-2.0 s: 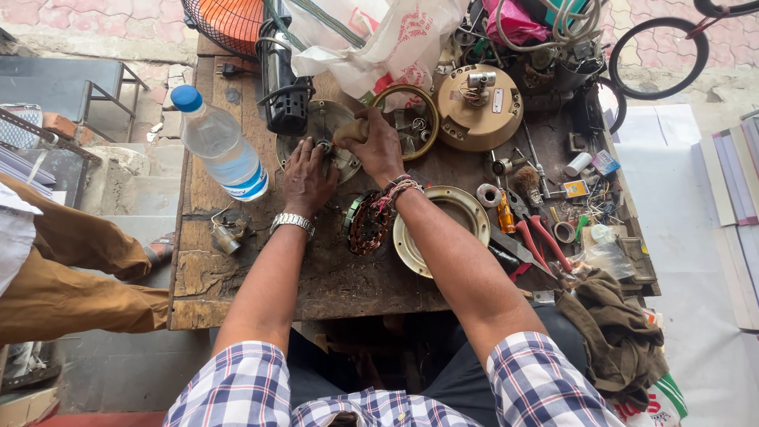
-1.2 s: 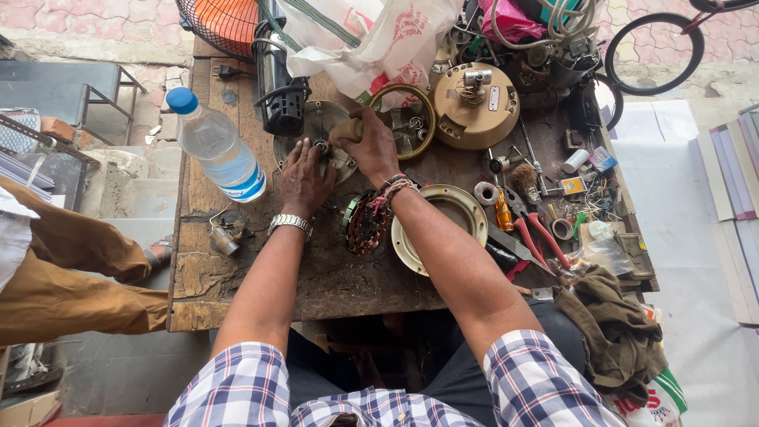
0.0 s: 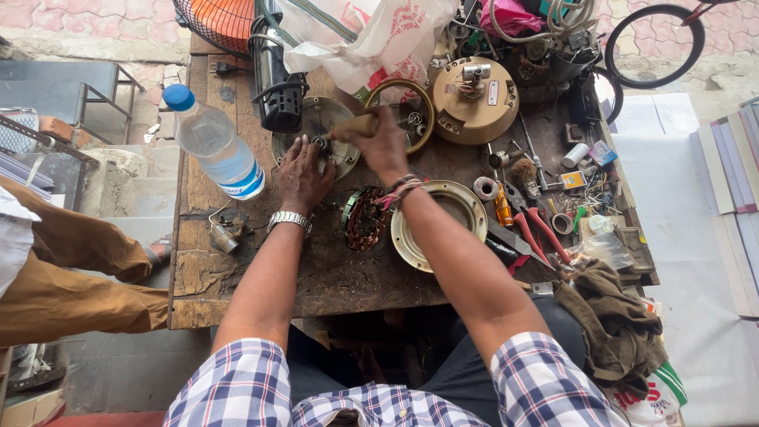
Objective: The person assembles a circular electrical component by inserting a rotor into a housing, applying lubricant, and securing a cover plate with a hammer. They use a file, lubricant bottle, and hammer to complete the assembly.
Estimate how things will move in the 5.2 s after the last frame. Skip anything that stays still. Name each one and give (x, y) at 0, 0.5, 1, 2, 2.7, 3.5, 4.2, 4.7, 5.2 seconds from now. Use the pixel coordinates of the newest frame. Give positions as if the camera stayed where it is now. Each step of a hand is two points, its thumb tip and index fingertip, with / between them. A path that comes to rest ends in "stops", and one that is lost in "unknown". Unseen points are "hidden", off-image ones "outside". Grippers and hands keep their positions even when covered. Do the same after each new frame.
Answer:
small yellow oil bottle with red cap: (355, 127) (565, 114) (524, 163) (486, 164) stops
left hand: (334, 157)/(317, 138) (333, 162)/(316, 139) (338, 165)/(324, 146) (335, 162)/(319, 144) (343, 174)/(340, 163) (618, 309)/(634, 295) (626, 319)/(626, 306) (464, 197)/(486, 211) (293, 193)/(363, 183)
right hand: (342, 134)/(364, 108) (590, 134)/(585, 127) (512, 174)/(548, 151) (501, 172)/(530, 144) (522, 160)/(553, 135) (442, 307)/(433, 298) (562, 191)/(615, 176) (572, 178)/(613, 157) (458, 200)/(466, 177)

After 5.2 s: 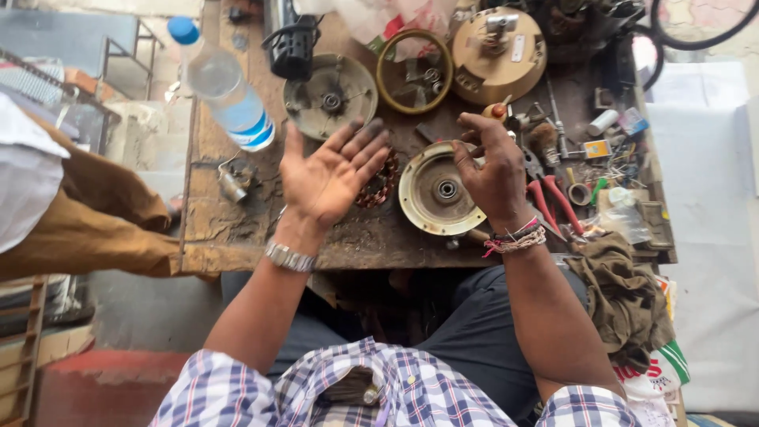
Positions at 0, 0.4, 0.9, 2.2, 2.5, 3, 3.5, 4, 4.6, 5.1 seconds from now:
copper-wound stator with shaft: (379, 181) (379, 181) (379, 181) (514, 150) (481, 160) (483, 159) (484, 159) (480, 161) (481, 159) (463, 161)
cream round motor cover plate: (442, 189) (442, 189) (442, 189) (409, 166) (384, 111) (405, 116) (403, 121) (414, 130) (421, 137) (437, 144)
left hand: (286, 126)/(359, 122) (298, 104)/(369, 89) (273, 111)/(311, 108) (390, 194)/(389, 185) (363, 153)/(357, 129) (377, 160)/(375, 133) (376, 165)/(372, 138) (384, 174)/(379, 143) (392, 181)/(386, 149) (412, 189)/(407, 152)
right hand: (455, 144)/(464, 118) (395, 193)/(371, 172) (353, 215)/(369, 132) (562, 137)/(525, 118) (499, 155)/(488, 123) (502, 149)/(488, 132) (503, 146)/(490, 136) (495, 149)/(485, 135) (496, 143)/(484, 129) (454, 159)/(488, 117)

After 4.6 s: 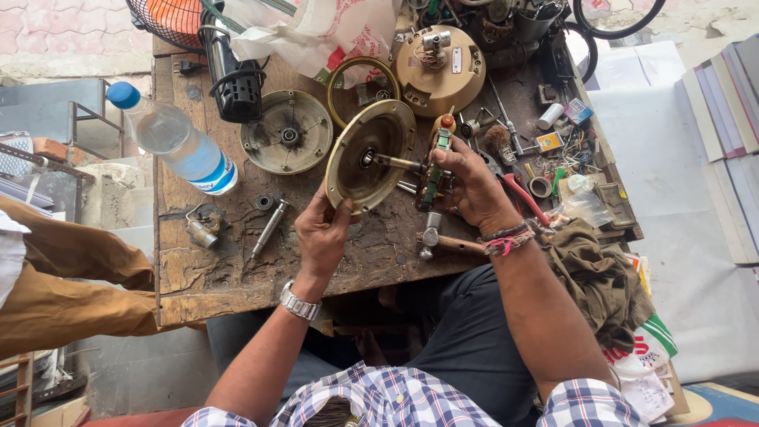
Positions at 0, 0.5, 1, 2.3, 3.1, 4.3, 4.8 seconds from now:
copper-wound stator with shaft: (433, 168) (418, 172) (424, 177) (348, 189) (343, 196) hidden hidden
cream round motor cover plate: (370, 157) (385, 161) (410, 160) (350, 198) (345, 199) stops
hollow metal cylinder sleeve: (457, 159) (457, 159) (457, 159) (457, 159) (446, 163) (359, 190) (349, 205)
left hand: (349, 203)/(339, 173) (370, 208)/(358, 173) (359, 203)/(374, 172) (332, 203)/(310, 181) (355, 223)/(334, 184) (341, 187)/(343, 183) (334, 209)/(327, 171)
right hand: (438, 153)/(429, 140) (403, 174)/(433, 128) (460, 143)/(396, 149) (376, 191)/(383, 177) (443, 165)/(455, 136) (358, 209)/(353, 169) (378, 217)/(362, 160)

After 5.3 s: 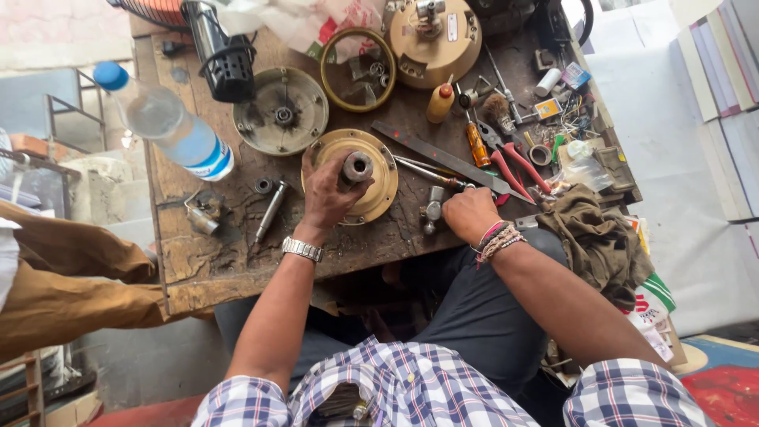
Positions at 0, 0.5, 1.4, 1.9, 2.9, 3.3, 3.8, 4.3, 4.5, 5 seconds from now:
wooden-handled ball-peen hammer: (451, 212) (426, 169) (406, 192) (445, 218) (355, 203) (360, 206) (392, 213) (380, 227) (413, 216) (389, 210)
left hand: (373, 182)/(357, 151) (366, 185)/(350, 151) (361, 186)/(345, 153) (358, 184)/(342, 150) (357, 193)/(347, 157) (358, 196)/(348, 161) (361, 193)/(352, 160) (365, 191)/(354, 160) stops
right hand: (456, 213)/(459, 216) (435, 202)/(436, 166) (414, 227)/(425, 205) (421, 243)/(433, 213) (387, 230)/(397, 203) (393, 238)/(403, 211) (416, 251)/(428, 224) (400, 250)/(411, 224) (423, 242)/(438, 216) (405, 237)/(414, 220)

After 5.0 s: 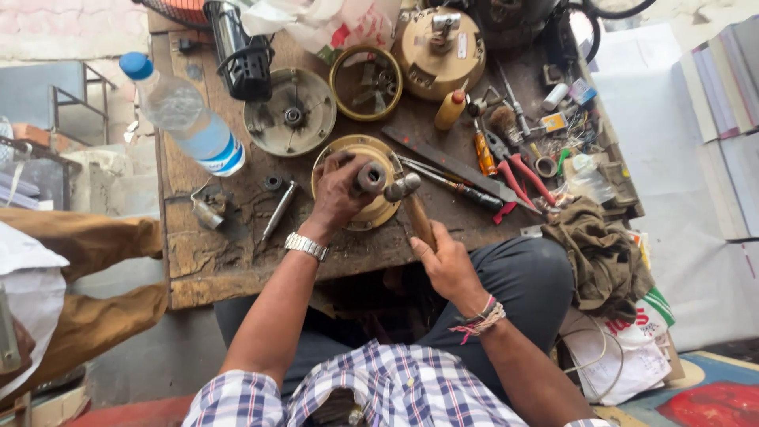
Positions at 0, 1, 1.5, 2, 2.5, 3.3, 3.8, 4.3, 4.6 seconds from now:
copper-wound stator with shaft: hidden (375, 176) (372, 170) (374, 167) (380, 172) (329, 179) (330, 178) (363, 174) (363, 161)
cream round motor cover plate: (357, 183) (357, 183) (364, 180) (353, 167) (361, 173) (311, 185) (318, 185) (350, 177) (350, 177)
hollow metal cylinder sleeve: (370, 178) (412, 233) stops
wooden-handled ball-peen hammer: (413, 210) (509, 201) stops
yellow metal rotor ring: (365, 83) (365, 83) (365, 83) (365, 83) (365, 83) (372, 78) (359, 70) (401, 109) (366, 148)
left hand: (376, 194)/(371, 162) (416, 240)/(403, 206) (384, 170)/(336, 132) (353, 143)/(384, 141) (350, 147)/(384, 158) (297, 161)/(336, 157) (301, 159)/(333, 167) (333, 157)/(385, 145) (324, 155)/(362, 133)
right hand: (414, 241)/(423, 225) (433, 178)/(431, 155) (430, 160)/(433, 145) (389, 212)/(405, 123) (389, 177)/(397, 131) (381, 122)/(369, 114) (379, 94)/(378, 79) (430, 162)/(422, 142) (410, 195)/(393, 179)

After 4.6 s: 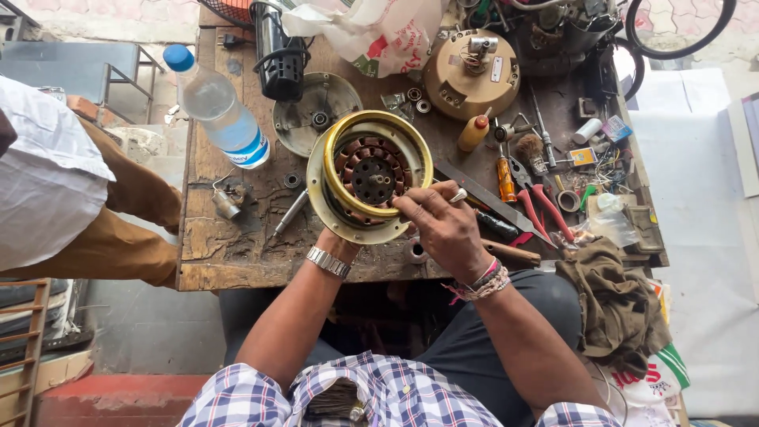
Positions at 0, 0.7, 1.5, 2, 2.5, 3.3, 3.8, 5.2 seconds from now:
copper-wound stator with shaft: (371, 176) (380, 188) (380, 180) (386, 193) (393, 198) (383, 191) (383, 191) (342, 202)
cream round motor cover plate: (361, 187) (371, 190) (372, 182) (381, 191) (383, 193) (378, 193) (377, 193) (334, 202)
yellow metal rotor ring: (377, 163) (384, 187) (384, 178) (393, 188) (397, 194) (384, 193) (383, 192) (342, 201)
left hand: (333, 164)/(375, 147) (360, 170)/(387, 161) (360, 169)/(389, 161) (369, 173)/(399, 164) (380, 173)/(408, 162) (356, 187)/(383, 171) (352, 184)/(383, 168) (311, 191)/(367, 176)
right hand: (412, 216)/(396, 198) (371, 229)/(394, 164) (381, 235)/(374, 212) (370, 256)/(418, 148) (369, 247)/(413, 151) (389, 206)/(398, 188) (385, 200)/(395, 187) (491, 170)/(488, 157)

